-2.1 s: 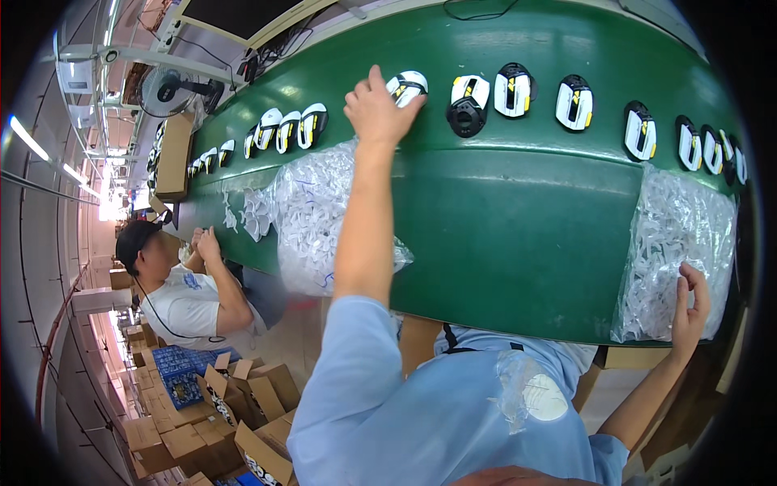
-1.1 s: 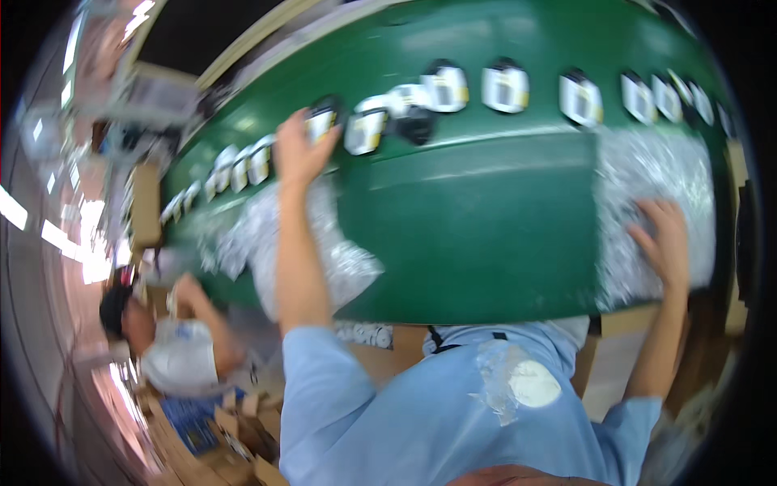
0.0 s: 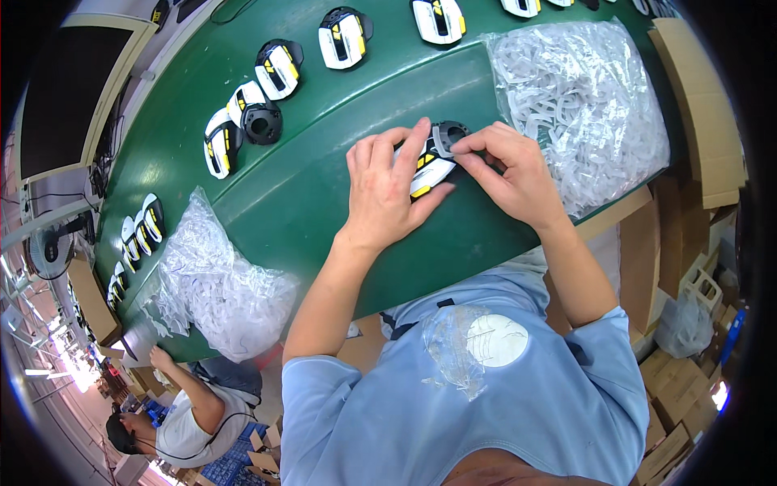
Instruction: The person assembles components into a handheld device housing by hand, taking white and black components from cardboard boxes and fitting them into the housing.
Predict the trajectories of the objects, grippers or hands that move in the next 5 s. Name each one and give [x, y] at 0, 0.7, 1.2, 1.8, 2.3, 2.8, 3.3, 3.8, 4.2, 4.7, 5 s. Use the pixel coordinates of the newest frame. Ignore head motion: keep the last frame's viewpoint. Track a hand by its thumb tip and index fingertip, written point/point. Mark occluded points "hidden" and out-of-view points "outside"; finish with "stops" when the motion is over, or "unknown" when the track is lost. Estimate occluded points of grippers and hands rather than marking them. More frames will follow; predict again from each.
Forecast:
white and black mouse shell: [433, 158] [423, 157] [430, 164] [436, 155] [323, 65] stops
white and black mouse shell: [254, 113] [254, 113] [254, 113] [254, 113] [254, 113] [240, 141] [267, 137] [392, 169] [392, 169] [392, 169] [402, 168]
translucent curved plastic strip: [442, 140] [438, 178] [440, 157] hidden hidden hidden hidden hidden hidden hidden hidden
translucent curved plastic strip: hidden hidden hidden hidden hidden hidden hidden [489, 159] [432, 183] [413, 149] [410, 167]
left hand: [441, 183]/[421, 123] [446, 188]/[462, 167] [447, 189]/[437, 133] [442, 174]/[434, 129] [332, 63]/[284, 44] [232, 156]/[245, 111] [288, 164]/[264, 135] [489, 193]/[465, 191] [432, 199]/[428, 207] [421, 190]/[394, 154] [421, 186]/[403, 139]
right hand: [466, 157]/[461, 148] [464, 179]/[465, 170] [467, 165]/[450, 148] [466, 192]/[446, 153] [502, 189]/[492, 164] [568, 126]/[572, 118] [608, 110]/[600, 98] [498, 153]/[483, 136] [440, 220]/[441, 210] [438, 165]/[431, 155] [431, 175]/[420, 165]

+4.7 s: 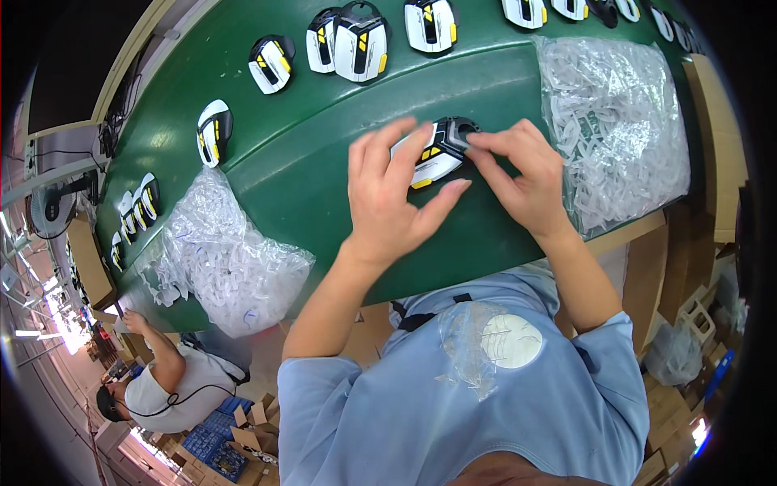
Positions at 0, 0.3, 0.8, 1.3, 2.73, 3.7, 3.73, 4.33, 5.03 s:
white and black mouse shell: [435, 151] [441, 151] [442, 156] [443, 150] [201, 127] stops
white and black mouse shell: [271, 63] [271, 63] [271, 63] [271, 63] [458, 143] [454, 152] [454, 153] [451, 154] hidden
translucent curved plastic strip: [455, 134] [448, 152] [447, 140] hidden hidden hidden hidden hidden hidden
translucent curved plastic strip: hidden hidden hidden hidden [592, 116] [459, 140] [458, 142] hidden hidden
translucent curved plastic strip: hidden hidden hidden hidden [492, 98] [492, 98] [492, 98] [492, 98] [519, 99]
left hand: [458, 176]/[436, 135] [453, 173]/[443, 122] [456, 172]/[442, 122] [453, 169]/[448, 127] [451, 164]/[435, 103] [458, 171]/[452, 117] [459, 171]/[453, 118] [456, 165]/[445, 119] [271, 81]/[240, 64]
right hand: [478, 153]/[473, 142] [467, 163]/[459, 151] [471, 162]/[460, 150] [474, 179]/[451, 150] [596, 124]/[596, 112] [477, 151]/[468, 136] [476, 153]/[467, 138] [480, 177]/[461, 144] [522, 116]/[522, 110]

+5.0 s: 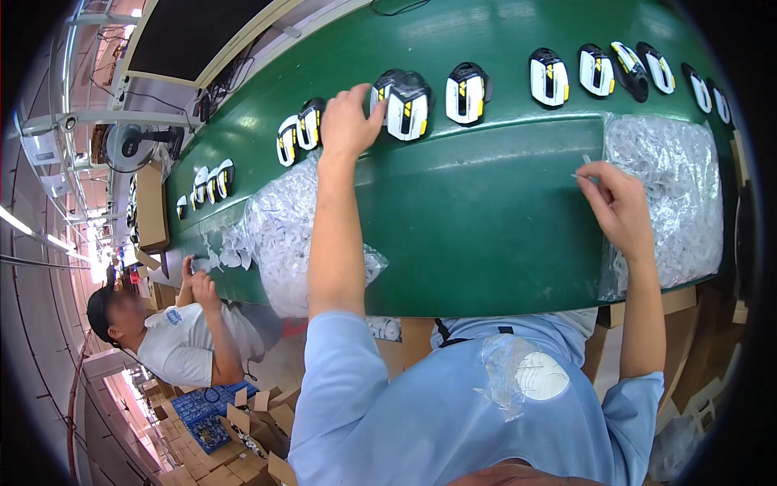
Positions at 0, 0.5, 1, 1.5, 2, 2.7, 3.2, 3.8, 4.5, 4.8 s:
white and black mouse shell: [384, 97] [358, 62] [520, 200] [531, 214] [543, 212] [540, 216] [547, 214] [478, 86] [389, 111] [389, 111]
white and black mouse shell: [466, 94] [466, 94] [466, 94] [466, 94] [466, 94] [466, 94] [466, 94] [458, 107] [449, 121] [545, 207]
translucent curved plastic strip: [584, 168] [591, 205] [566, 208] [552, 237] [533, 268] [550, 202] hidden hidden hidden hidden
left hand: [385, 103]/[359, 80] [381, 82]/[343, 65] [505, 228]/[512, 176] [522, 234]/[524, 189] [528, 262]/[519, 270] [537, 243]/[546, 191] [540, 239]/[550, 195] [485, 90]/[442, 62] [447, 135]/[413, 96] [527, 225]/[536, 174]
right hand: [584, 182]/[585, 177] [594, 210]/[597, 203] [562, 212]/[554, 195] [541, 221]/[540, 191] [528, 288]/[540, 265] [559, 219]/[559, 210] [560, 244]/[554, 215] [644, 196]/[644, 189] [660, 193]/[656, 177] [581, 204]/[577, 185]

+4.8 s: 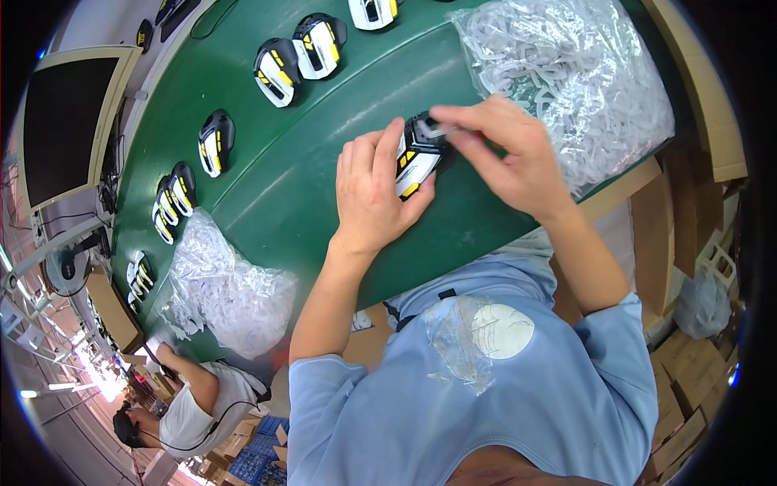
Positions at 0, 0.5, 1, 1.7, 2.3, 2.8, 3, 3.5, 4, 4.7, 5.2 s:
white and black mouse shell: [416, 156] [423, 153] [364, 139] [248, 91] [229, 120] stops
white and black mouse shell: [318, 46] [318, 46] [318, 46] [318, 46] [395, 143] [395, 149] [398, 146] [394, 142] [394, 148] [398, 149] [353, 145]
translucent curved plastic strip: [437, 129] [433, 147] hidden hidden hidden hidden hidden hidden hidden hidden hidden
translucent curved plastic strip: hidden hidden hidden hidden hidden [509, 130] [509, 111] [397, 167] [410, 122] hidden hidden
left hand: [421, 175]/[401, 120] [430, 170]/[422, 125] [384, 145]/[352, 109] [315, 65]/[267, 54] [393, 161]/[361, 110] [401, 162]/[375, 116] [406, 163]/[382, 117] [396, 178]/[404, 174] [412, 166]/[382, 121] [408, 163]/[387, 118] [357, 144]/[324, 110]
right hand: [464, 130]/[446, 112] [460, 172]/[442, 149] [479, 174]/[454, 137] [616, 135]/[612, 114] [541, 92]/[551, 89] [526, 134]/[526, 123] [520, 117]/[517, 107] [420, 173]/[407, 158] [436, 137]/[430, 124] [429, 169]/[406, 145] [485, 114]/[485, 99]

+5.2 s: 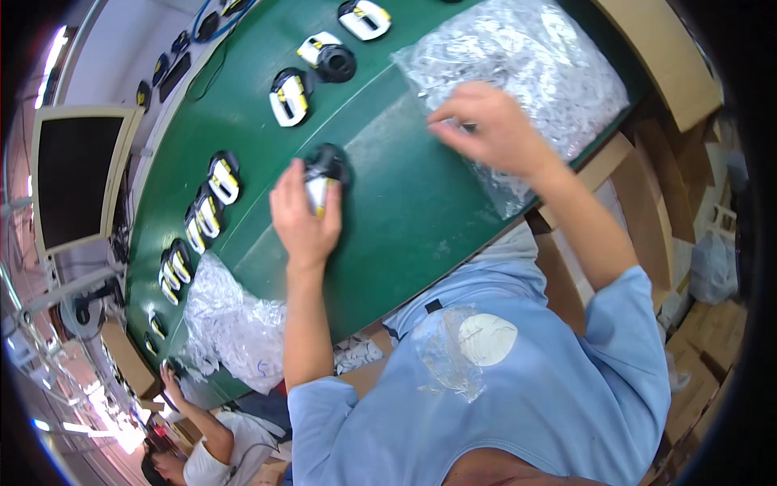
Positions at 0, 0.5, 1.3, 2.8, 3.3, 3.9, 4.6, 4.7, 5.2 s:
white and black mouse shell: [324, 179] [209, 191] stops
white and black mouse shell: [290, 97] [293, 92] [364, 184] [366, 184] [254, 138] [227, 162] stops
white and black mouse shell: [328, 57] [328, 57] [328, 57] [328, 57] [328, 57] [298, 81] [295, 105] [304, 112] [352, 168]
translucent curved plastic strip: hidden hidden hidden hidden hidden [480, 100] [478, 108] [463, 130] [403, 193]
left hand: [337, 181]/[305, 155] [320, 89]/[269, 77] [386, 200]/[354, 157] [392, 194]/[362, 156] [264, 133]/[223, 124] [298, 77]/[274, 59] [302, 116]/[278, 93] [316, 132]/[288, 102] [408, 213]/[405, 200]
right hand: [439, 134]/[436, 122] [498, 120]/[484, 109] [387, 167]/[379, 160] [412, 197]/[383, 179] [483, 125]/[488, 121] [497, 99]/[485, 91] [487, 132]/[480, 112] [469, 136]/[462, 120] [404, 191]/[403, 183]

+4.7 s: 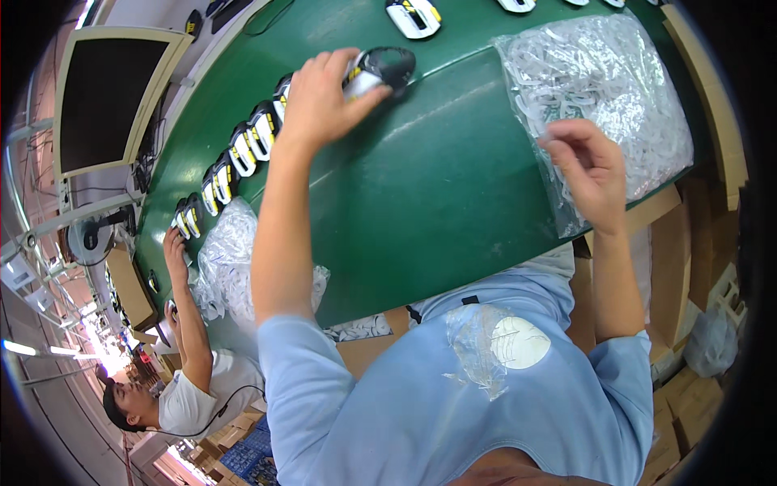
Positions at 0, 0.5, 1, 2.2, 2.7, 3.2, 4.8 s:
white and black mouse shell: [378, 73] [424, 144] [424, 144] [443, 159] [439, 157] [321, 67] [297, 91]
white and black mouse shell: [413, 15] [413, 15] [413, 15] [413, 15] [413, 15] [413, 15] [447, 156]
translucent curved plastic strip: [544, 137] [471, 184] [450, 186] [450, 152] hidden hidden hidden
left hand: [383, 96]/[358, 58] [469, 205]/[471, 192] [464, 204]/[467, 189] [455, 174]/[442, 128] [451, 171]/[442, 127] [357, 48]/[303, 32] [458, 170]/[453, 127]
right hand: [549, 145]/[546, 128] [474, 183]/[475, 174] [476, 197]/[468, 189] [470, 199]/[454, 161] [474, 215]/[445, 186] [555, 136]/[558, 132] [496, 173]/[483, 146]

